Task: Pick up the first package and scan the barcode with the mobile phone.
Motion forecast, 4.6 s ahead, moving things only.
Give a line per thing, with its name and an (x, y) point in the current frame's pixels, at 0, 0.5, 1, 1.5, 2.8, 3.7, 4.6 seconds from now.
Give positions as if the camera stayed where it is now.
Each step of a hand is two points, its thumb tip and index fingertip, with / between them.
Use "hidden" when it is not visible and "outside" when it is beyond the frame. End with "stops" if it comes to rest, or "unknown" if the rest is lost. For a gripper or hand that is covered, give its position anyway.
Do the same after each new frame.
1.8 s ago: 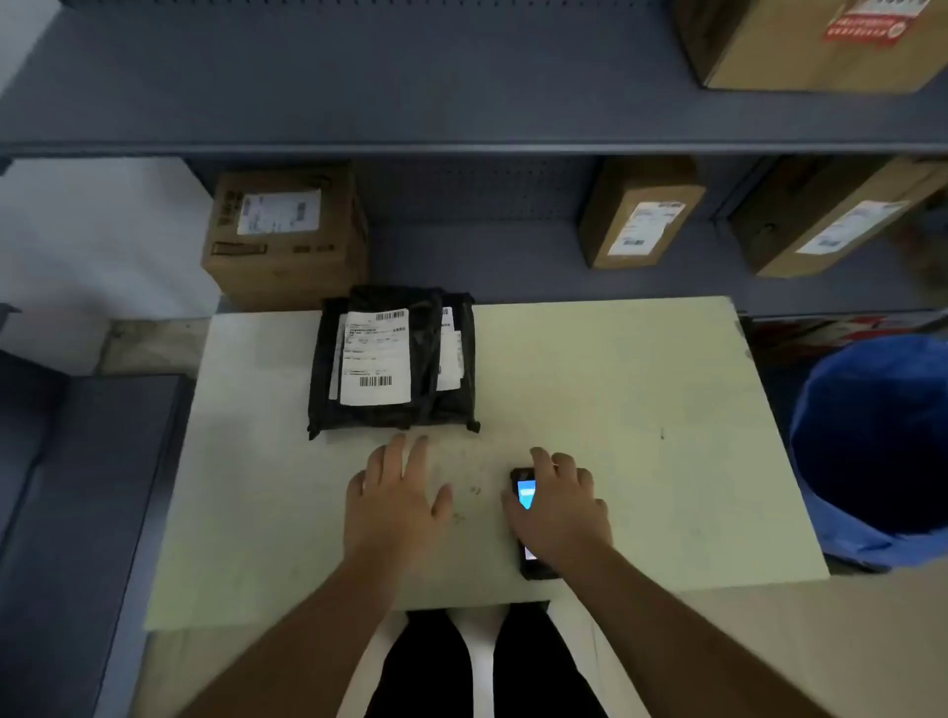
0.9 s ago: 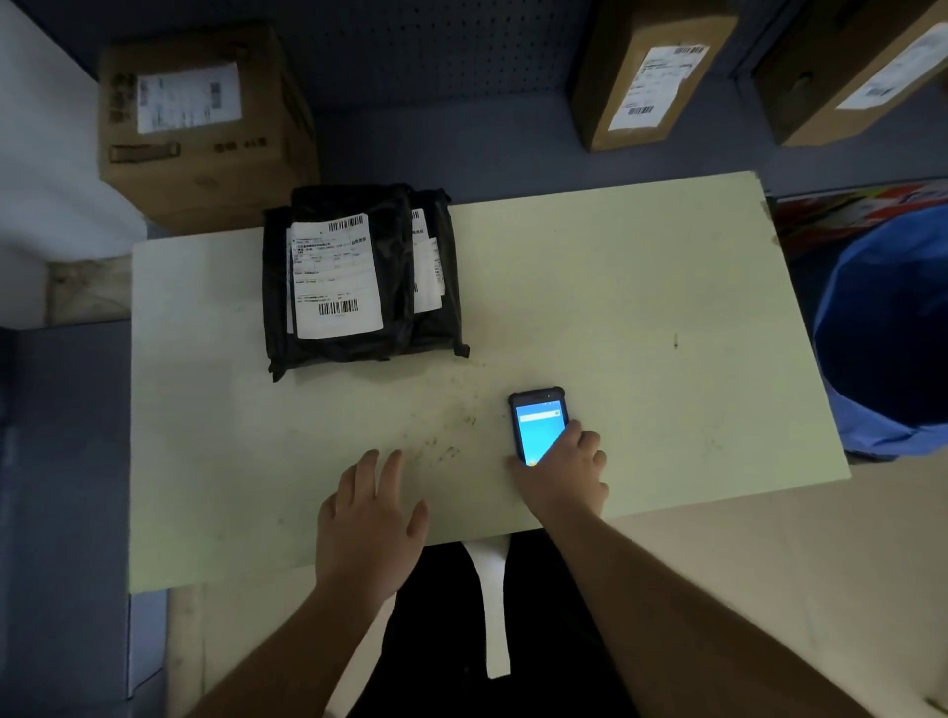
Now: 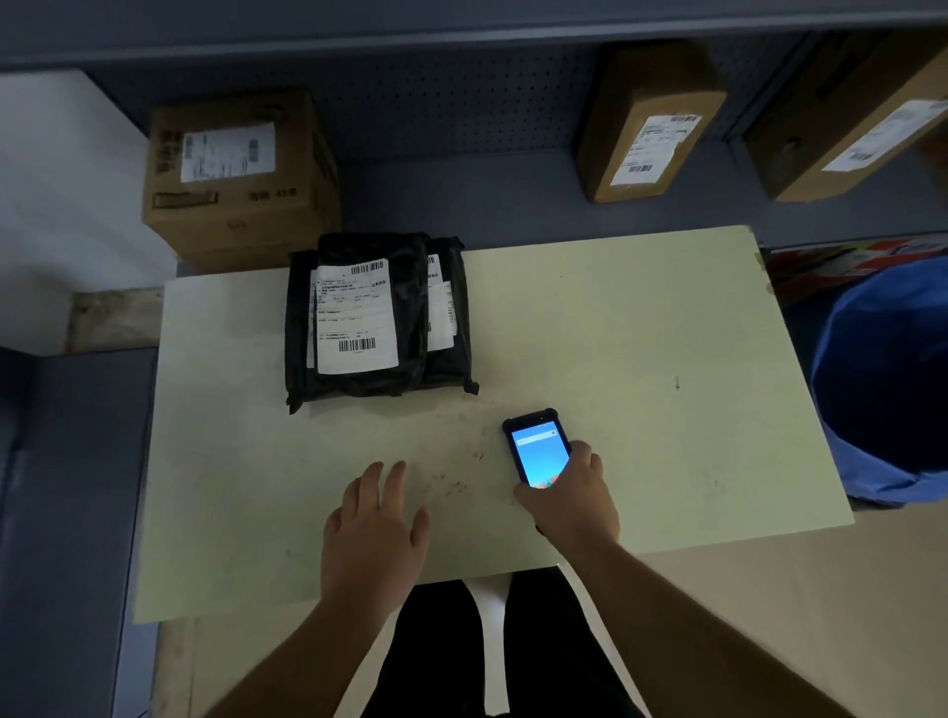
black mobile phone: (544, 462) (528, 450) (537, 455) (547, 467) (530, 432) (517, 455) (576, 444)
black package with white label: (369, 312) (369, 312) (367, 311) (371, 308) (415, 315) (438, 330) (490, 323)
left hand: (422, 504)/(398, 458) (363, 411)/(325, 388) (359, 352)/(329, 360) (397, 355)/(331, 360) (417, 380)/(404, 354) (429, 407)/(401, 378) (486, 394)/(466, 375)
right hand: (515, 485)/(566, 445) (510, 478)/(550, 434) (523, 484)/(551, 447) (526, 494)/(560, 453) (515, 466)/(541, 431) (489, 471)/(523, 454) (551, 462)/(574, 443)

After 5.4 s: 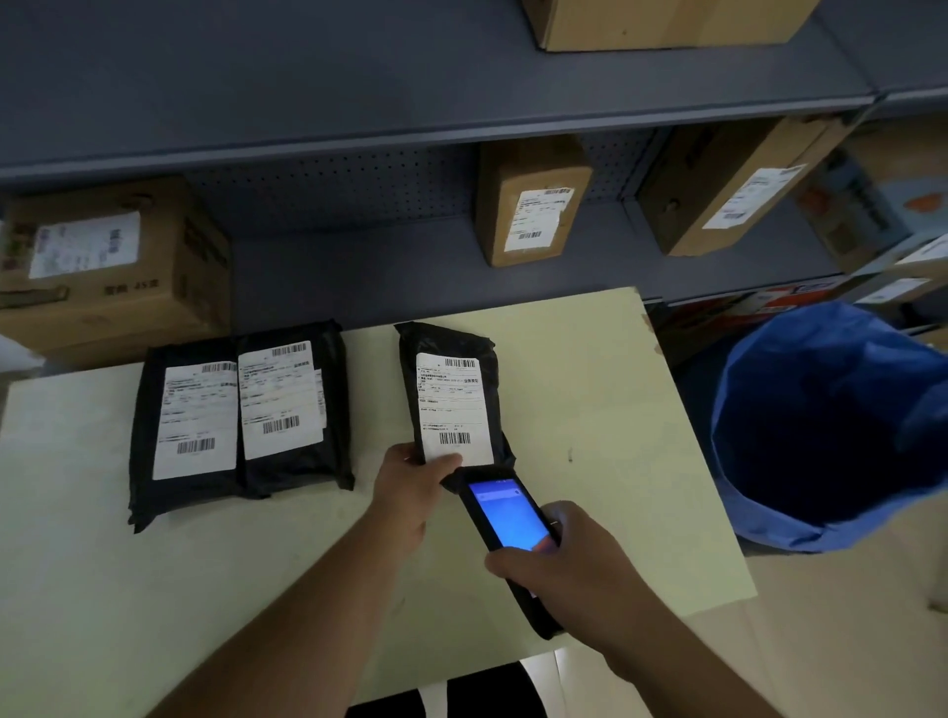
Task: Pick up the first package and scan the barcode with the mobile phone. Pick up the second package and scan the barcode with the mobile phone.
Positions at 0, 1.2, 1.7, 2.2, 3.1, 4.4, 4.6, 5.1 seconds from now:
black mobile phone: (517, 539) (599, 524) (524, 529) (368, 564) (268, 566) (291, 584) (283, 589) (257, 594)
black package with white label: (453, 403) (533, 369) stops
black package with white label: (190, 429) (190, 429) (190, 429) (190, 429) (204, 423) (207, 425) (204, 423) (146, 413)
left hand: (457, 462)/(444, 448) (530, 413)/(508, 402) (469, 435)/(438, 404) (333, 471)/(303, 443) (193, 462)/(145, 465) (189, 478)/(168, 475) (182, 488)/(178, 479) (131, 501)/(131, 477)
right hand: (495, 556)/(524, 529) (583, 535)/(609, 505) (502, 551)/(529, 521) (336, 598)/(378, 550) (231, 594)/(288, 538) (246, 606)/(318, 549) (241, 616)/(305, 563) (216, 625)/(272, 581)

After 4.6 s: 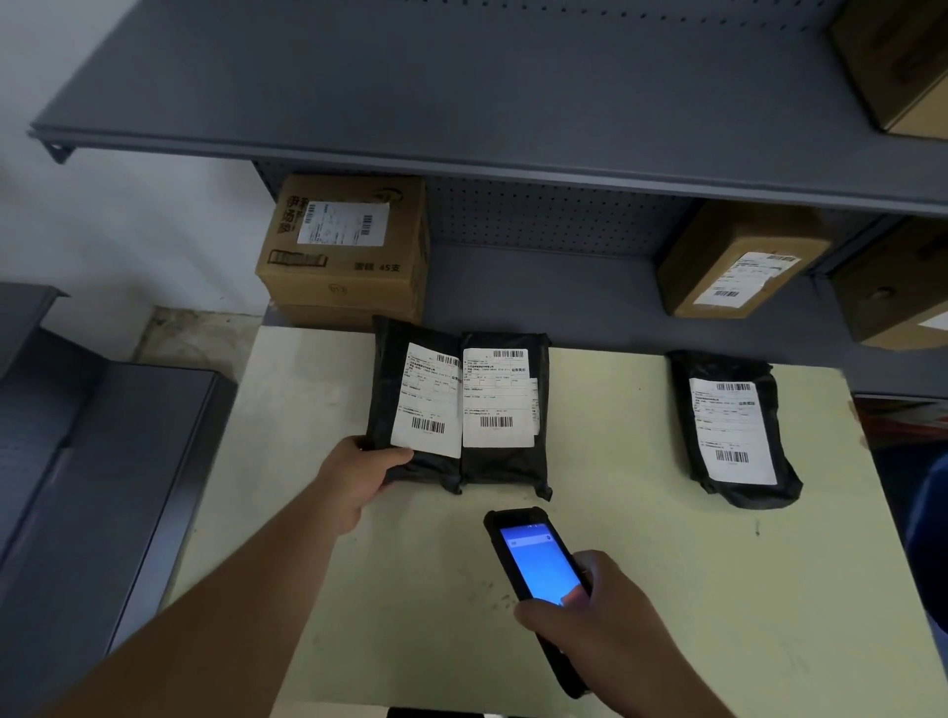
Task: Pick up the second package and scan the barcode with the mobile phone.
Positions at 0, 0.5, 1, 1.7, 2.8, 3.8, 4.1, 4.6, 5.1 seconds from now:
black mobile phone: (547, 585) (545, 584) (534, 557) (524, 549) (640, 548) (796, 550) (821, 563) (840, 572) (765, 569)
black package with white label: (418, 401) (386, 383) (416, 376) (429, 377) (529, 385) (634, 408) (646, 409) (657, 410) (657, 416)
left hand: (408, 457)/(400, 448) (381, 459)/(379, 437) (405, 469)/(379, 431) (419, 470)/(391, 431) (526, 460)/(501, 434) (638, 461)/(617, 454) (649, 461)/(615, 437) (644, 463)/(626, 440) (614, 454)/(590, 418)
right hand: (518, 599)/(556, 565) (516, 603)/(550, 575) (505, 575)/(541, 556) (491, 566)/(530, 548) (616, 567)/(644, 552) (781, 561)/(790, 554) (805, 571)/(824, 575) (824, 580)/(836, 583) (751, 582)/(771, 573)

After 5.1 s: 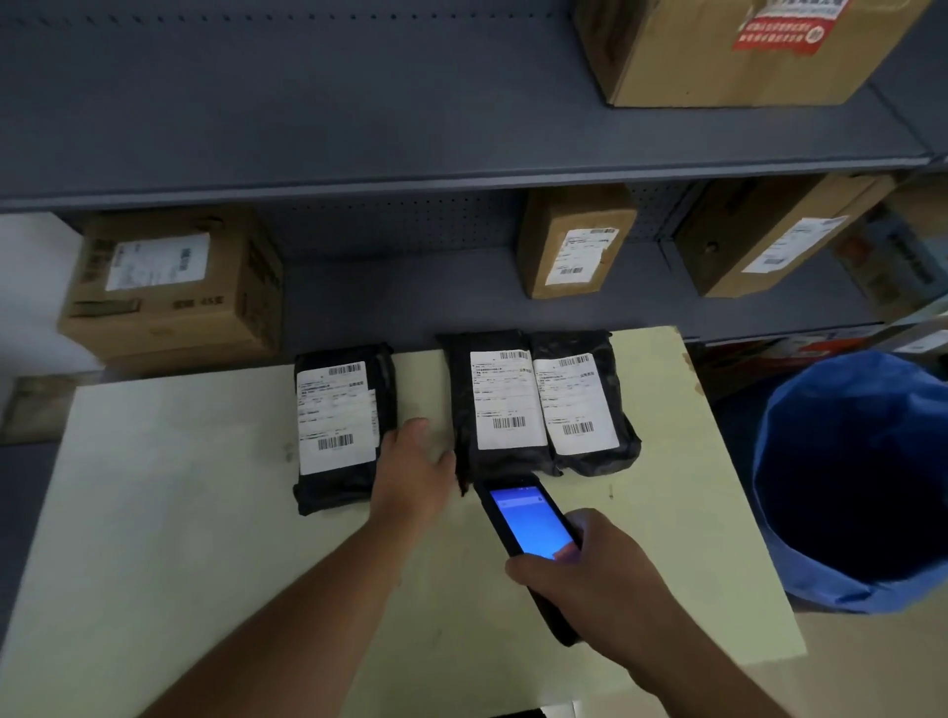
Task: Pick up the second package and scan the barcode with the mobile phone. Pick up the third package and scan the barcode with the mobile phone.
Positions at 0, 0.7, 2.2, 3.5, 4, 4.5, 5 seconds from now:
black mobile phone: (538, 545) (401, 546) (434, 540) (406, 578) (364, 587) (365, 572) (414, 552)
black package with white label: (344, 425) (342, 424) (360, 420) (349, 429) (339, 436) (335, 433) (369, 408)
left hand: (445, 452)/(424, 421) (317, 464)/(274, 451) (385, 458)/(320, 463) (348, 522)/(326, 484) (340, 531)/(315, 493) (335, 527)/(312, 488) (378, 501)/(366, 463)
right hand: (517, 563)/(550, 546) (375, 572)/(415, 545) (411, 562)/(447, 544) (378, 601)/(428, 581) (328, 619)/(388, 590) (331, 600)/(383, 571) (385, 578)/(434, 556)

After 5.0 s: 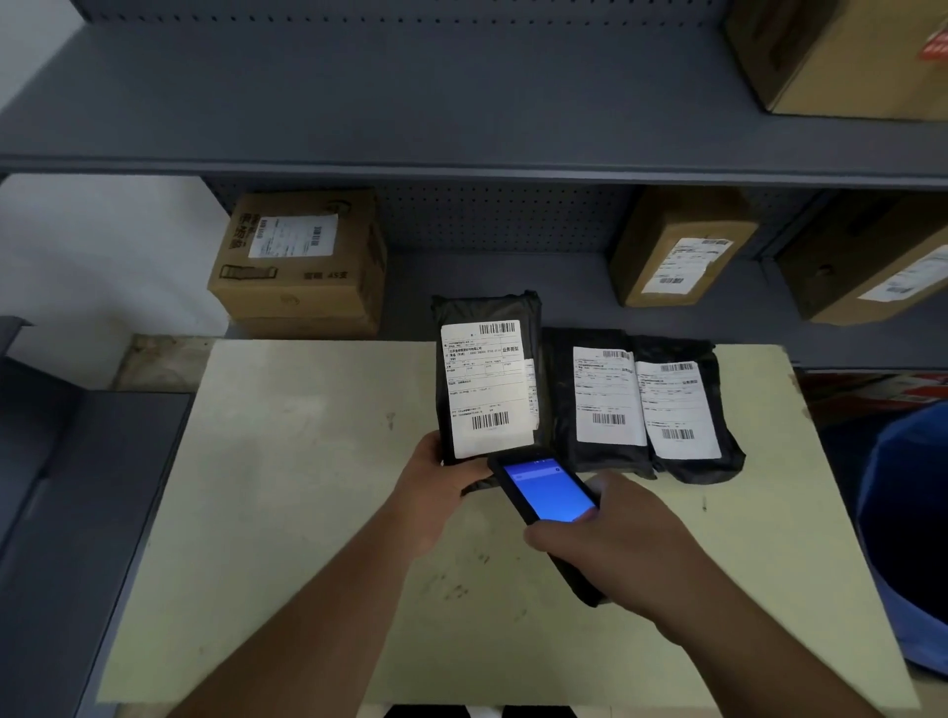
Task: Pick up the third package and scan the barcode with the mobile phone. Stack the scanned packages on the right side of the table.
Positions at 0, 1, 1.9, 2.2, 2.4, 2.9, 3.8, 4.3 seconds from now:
black mobile phone: (557, 514) (752, 523) (765, 529) (717, 524) (669, 527) (574, 534) (522, 596) (519, 605)
black package with white label: (492, 383) (639, 380) (663, 386) stops
left hand: (502, 469)/(486, 434) (646, 437)/(636, 420) (661, 429)/(645, 423) (634, 428)/(591, 424) (571, 438)/(543, 434) (473, 483)/(455, 469) (452, 572)/(439, 543) (442, 595)/(432, 566)
right hand: (534, 531)/(572, 522) (736, 536)/(755, 531) (749, 539)/(773, 539) (700, 535)/(725, 530) (653, 542)/(681, 536) (549, 553)/(592, 533) (497, 612)/(544, 594) (491, 616)/(547, 594)

